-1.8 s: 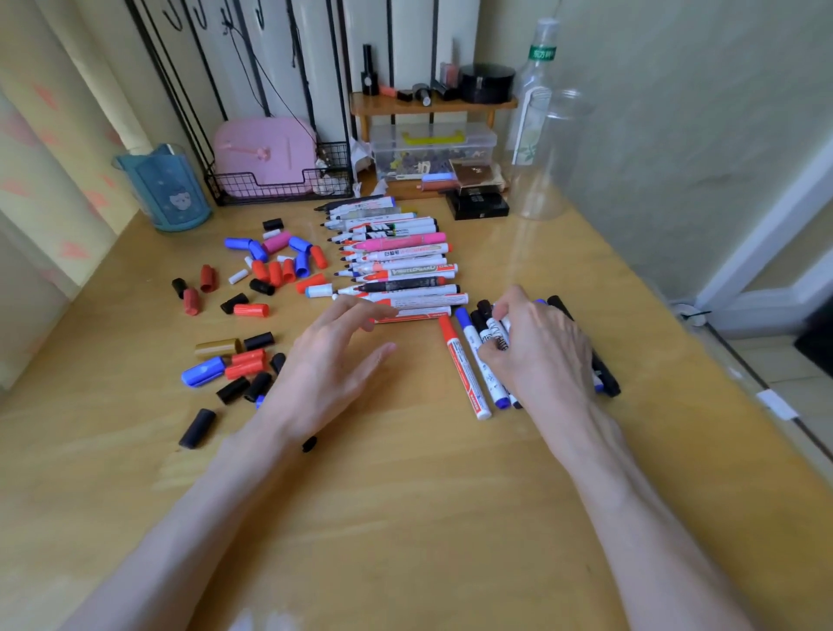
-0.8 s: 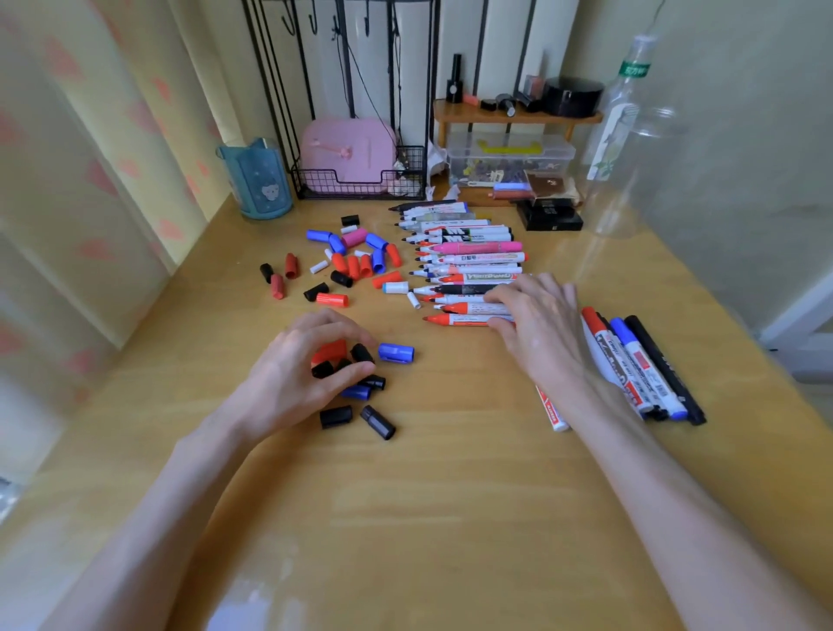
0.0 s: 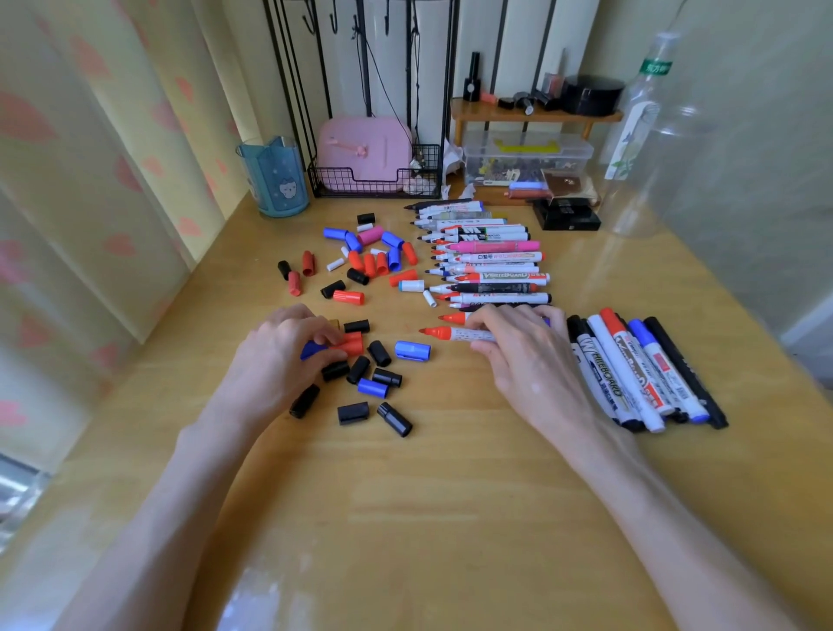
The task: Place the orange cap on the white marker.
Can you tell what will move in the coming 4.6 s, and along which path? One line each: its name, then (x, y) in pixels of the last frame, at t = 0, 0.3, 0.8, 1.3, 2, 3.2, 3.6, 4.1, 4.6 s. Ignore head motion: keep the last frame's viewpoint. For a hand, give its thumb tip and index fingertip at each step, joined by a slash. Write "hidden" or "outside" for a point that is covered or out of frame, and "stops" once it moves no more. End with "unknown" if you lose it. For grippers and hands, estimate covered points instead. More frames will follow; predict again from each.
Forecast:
white marker with orange tip: (469, 334) (463, 332) (450, 341) (455, 350) (460, 334) (518, 338) (582, 352) hidden hidden
orange cap: (349, 338) (365, 333) (396, 345) (407, 350) (393, 341) (483, 311) (569, 323) hidden hidden
left hand: (342, 354)/(338, 343) (359, 342)/(351, 334) (392, 351)/(395, 338) (408, 351)/(412, 343) (383, 337)/(397, 342) (440, 345)/(444, 303) (478, 354)/(482, 323) (414, 342)/(419, 315) (346, 342)/(343, 322)
right hand: (479, 343)/(475, 330) (474, 341)/(467, 324) (462, 346)/(450, 334) (459, 354)/(449, 340) (491, 341)/(466, 317) (499, 329)/(513, 334) (562, 335)/(585, 321) (512, 338)/(519, 314) (489, 332)/(489, 313)

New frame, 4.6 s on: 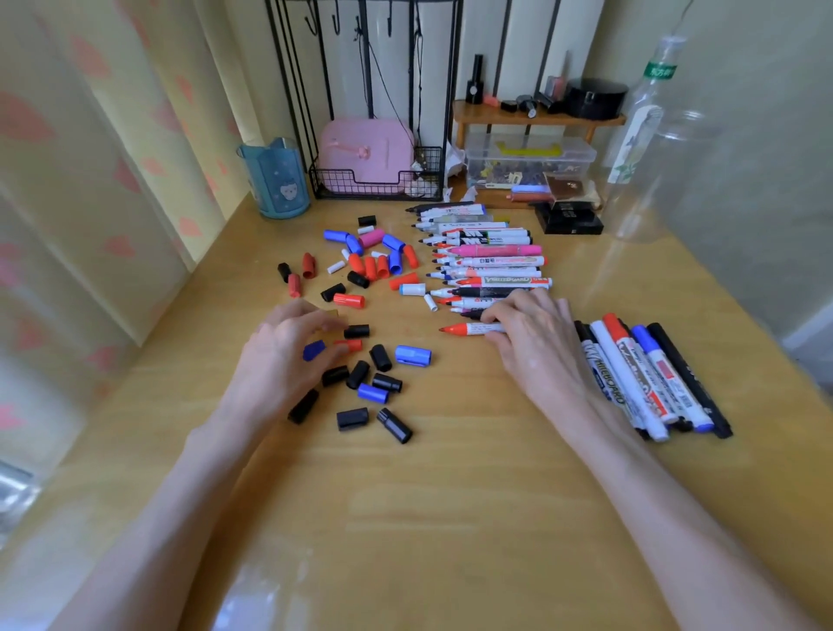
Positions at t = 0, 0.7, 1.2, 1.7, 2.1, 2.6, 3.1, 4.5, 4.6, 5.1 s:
white marker with orange tip and label: (484, 328) (460, 336) (456, 343) (451, 347) (465, 336) (471, 333) (477, 329) (451, 352) (449, 353) (465, 358)
orange cap: (348, 346) (390, 343) (400, 348) (406, 347) (380, 333) (348, 352) stops
orange cap: (349, 301) (349, 301) (349, 301) (349, 301) (349, 301) (349, 301) (352, 301) (405, 351) (406, 350) (409, 345)
left hand: (346, 346)/(343, 326) (392, 351)/(388, 341) (400, 353)/(403, 341) (405, 347)/(412, 337) (380, 335)/(387, 328) (342, 340)/(349, 329) (355, 301)/(359, 284) (423, 359)/(422, 342) (421, 358)/(423, 342) (425, 355)/(427, 331)
right hand: (491, 336)/(490, 317) (469, 343)/(463, 332) (458, 350)/(454, 342) (465, 353)/(451, 335) (480, 344)/(466, 324) (481, 343)/(470, 320) (486, 339)/(473, 316) (455, 355)/(445, 336) (454, 356)/(442, 334) (448, 360)/(448, 348)

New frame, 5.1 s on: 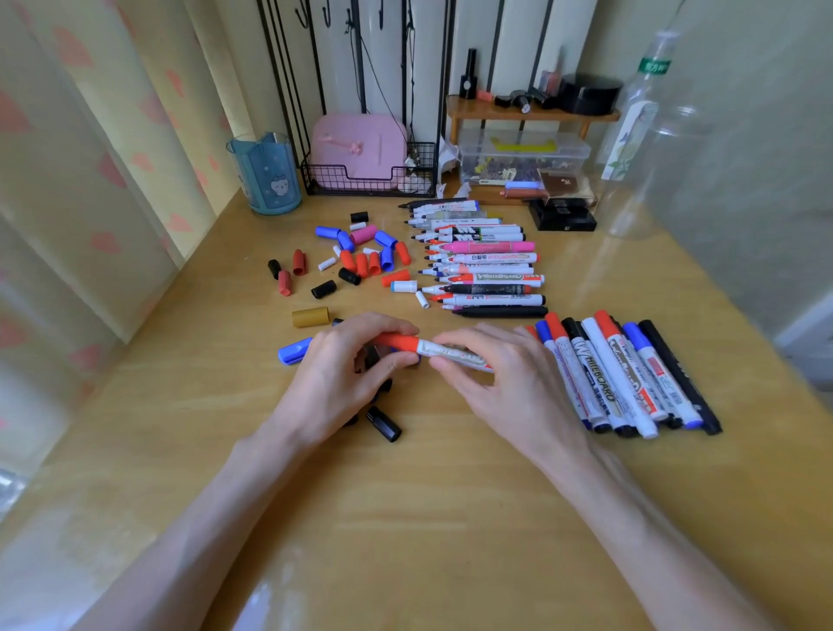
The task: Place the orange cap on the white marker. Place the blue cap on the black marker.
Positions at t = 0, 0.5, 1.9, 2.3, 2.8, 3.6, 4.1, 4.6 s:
white marker with orange tip and label: (453, 355) (598, 346) hidden hidden hidden (590, 378) stops
orange cap: (397, 342) (579, 314) hidden hidden hidden (569, 334) stops
black marker: (500, 312) (500, 312) (500, 312) (500, 312) (491, 323) (456, 328) (463, 347) (461, 353)
black cap: (377, 382) (377, 382) (377, 382) (377, 382) (377, 382) (377, 382) (382, 378) (395, 355)
left hand: (413, 352)/(415, 328) (499, 362)/(496, 320) (387, 340)/(388, 317) (385, 339)/(386, 316) (384, 339)/(385, 315) (375, 378)/(372, 361) (384, 385)/(387, 370) (399, 362)/(392, 344)
right hand: (437, 357)/(436, 345) (575, 333)/(591, 321) (507, 371)/(503, 372) (475, 344)/(484, 322) (490, 326)/(491, 306) (456, 329)/(459, 322) (459, 350)/(454, 335) (457, 359)/(447, 340)

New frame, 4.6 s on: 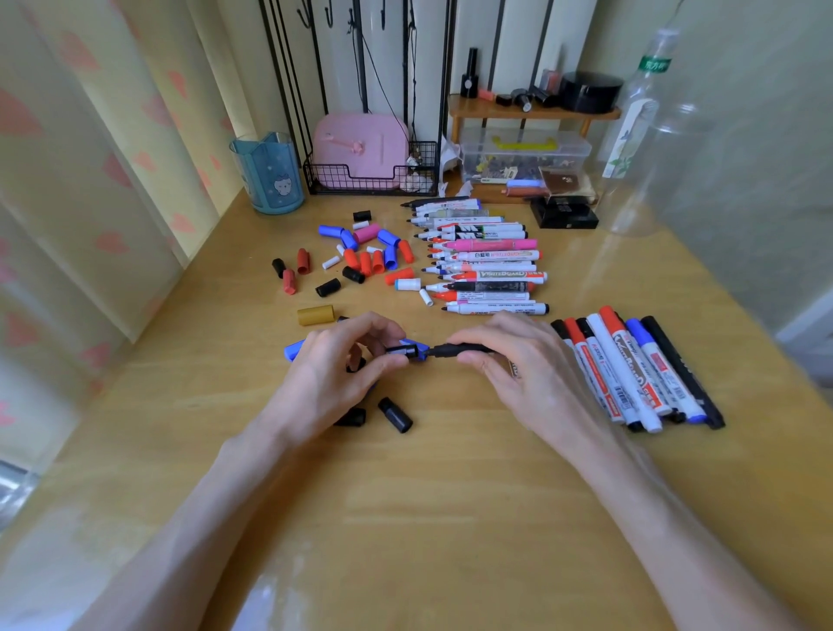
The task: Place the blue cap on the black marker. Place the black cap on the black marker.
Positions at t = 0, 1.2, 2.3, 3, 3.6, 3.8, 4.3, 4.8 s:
black marker: (469, 349) (453, 353) (467, 342) (445, 351) (442, 354) (440, 351) (437, 343) (448, 367)
black cap: (402, 351) (403, 356) (397, 379) stops
black cap with clip: (394, 414) (394, 414) (392, 345) (402, 352) (402, 354) (395, 349) (373, 342) (402, 360)
left hand: (406, 358)/(399, 341) (407, 366)/(414, 350) (393, 355)/(390, 344) (410, 361)/(409, 352) (411, 362)/(410, 353) (415, 360)/(418, 349) (402, 351)/(402, 335) (412, 367)/(415, 355)
right hand: (463, 355)/(453, 337) (465, 357)/(454, 341) (467, 348)/(459, 329) (458, 355)/(446, 336) (458, 359)/(442, 340) (445, 356)/(436, 334) (460, 357)/(464, 333) (446, 373)/(440, 359)

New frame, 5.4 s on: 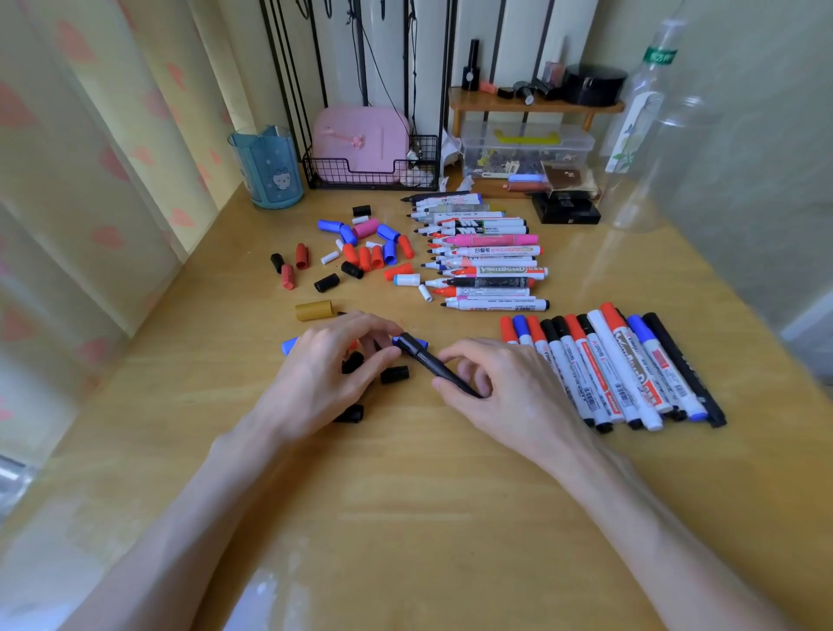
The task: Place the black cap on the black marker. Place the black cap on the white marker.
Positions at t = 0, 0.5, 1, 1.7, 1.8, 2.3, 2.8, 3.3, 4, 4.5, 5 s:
black marker: (442, 371) (531, 317) (723, 370) (708, 377) stops
black cap: (394, 375) (394, 375) (394, 375) (394, 375) (394, 375) (394, 375) (394, 375) (395, 373) (400, 346) (401, 346) (418, 330)
black cap with clip: (409, 345) (505, 291) (695, 331) (677, 336) stops
white marker with black tip: (495, 304) (495, 304) (495, 304) (495, 304) (495, 304) (495, 304) (483, 307) (462, 300) (455, 340) (442, 343) (469, 337)
left hand: (395, 350)/(400, 335) (471, 358)/(480, 325) (597, 362)/(596, 332) (576, 353)/(573, 322) (558, 347)/(555, 323) (414, 336)/(416, 308) (364, 338)/(370, 316) (394, 379)/(386, 364) (396, 356)/(393, 343) (396, 347)/(404, 339) (413, 341)/(419, 313)
right hand: (436, 383)/(438, 364) (521, 327)/(531, 318) (703, 356)/(711, 348) (716, 337)/(706, 337) (715, 334)/(705, 333) (530, 308)/(529, 293) (478, 310)/(480, 296) (475, 304)/(471, 296) (459, 342)/(456, 337) (452, 343)/(441, 331) (457, 344)/(459, 326)

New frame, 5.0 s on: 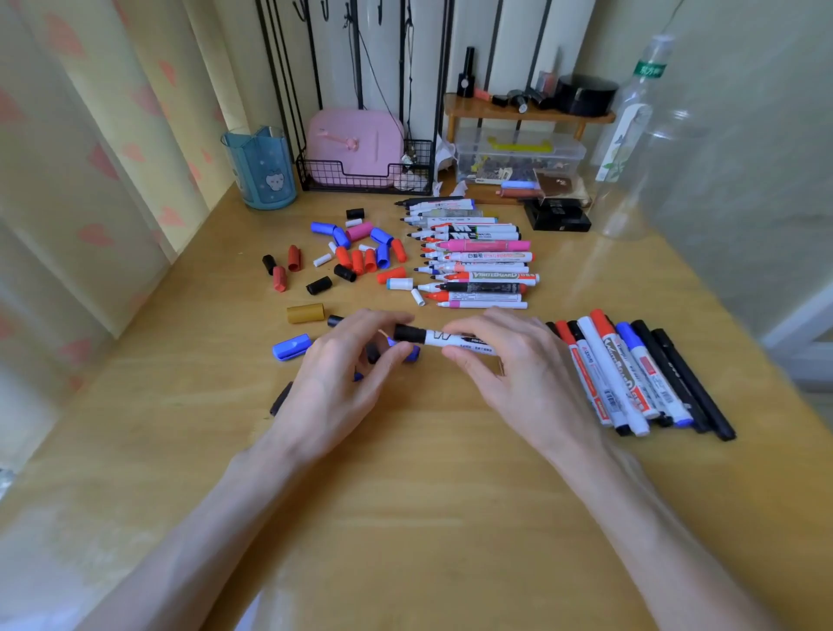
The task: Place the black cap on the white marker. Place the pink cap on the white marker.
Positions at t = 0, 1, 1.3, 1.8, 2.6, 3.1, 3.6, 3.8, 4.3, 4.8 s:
black cap: (410, 334) hidden hidden hidden hidden hidden hidden (544, 318) stops
white marker with black tip: (461, 342) hidden hidden hidden hidden hidden hidden hidden (567, 367) (567, 367)
thin white marker with pink band: (483, 304) (483, 304) (483, 304) (470, 322) (498, 295) (482, 307) (467, 325) (462, 327) (451, 335) (446, 338)
small white cap: (418, 297) (418, 297) (418, 297) (418, 297) (411, 299) (392, 315) (394, 330) (397, 331) (404, 338) (410, 339)
left hand: (405, 345)/(411, 317) (419, 343)/(424, 320) (348, 337)/(358, 324) (339, 328)/(350, 315) (405, 304)/(413, 294) (396, 314)/(383, 304) (390, 338)/(395, 334) (393, 339)/(398, 334) (404, 347)/(407, 341) (409, 344)/(413, 341)
right hand: (449, 349)/(451, 331) (516, 330)/(523, 313) (466, 328)/(472, 301) (469, 320)/(472, 317) (495, 300)/(499, 299) (480, 306)/(481, 308) (467, 325)/(463, 322) (460, 327)/(458, 324) (448, 337)/(445, 331) (453, 336)/(442, 329)

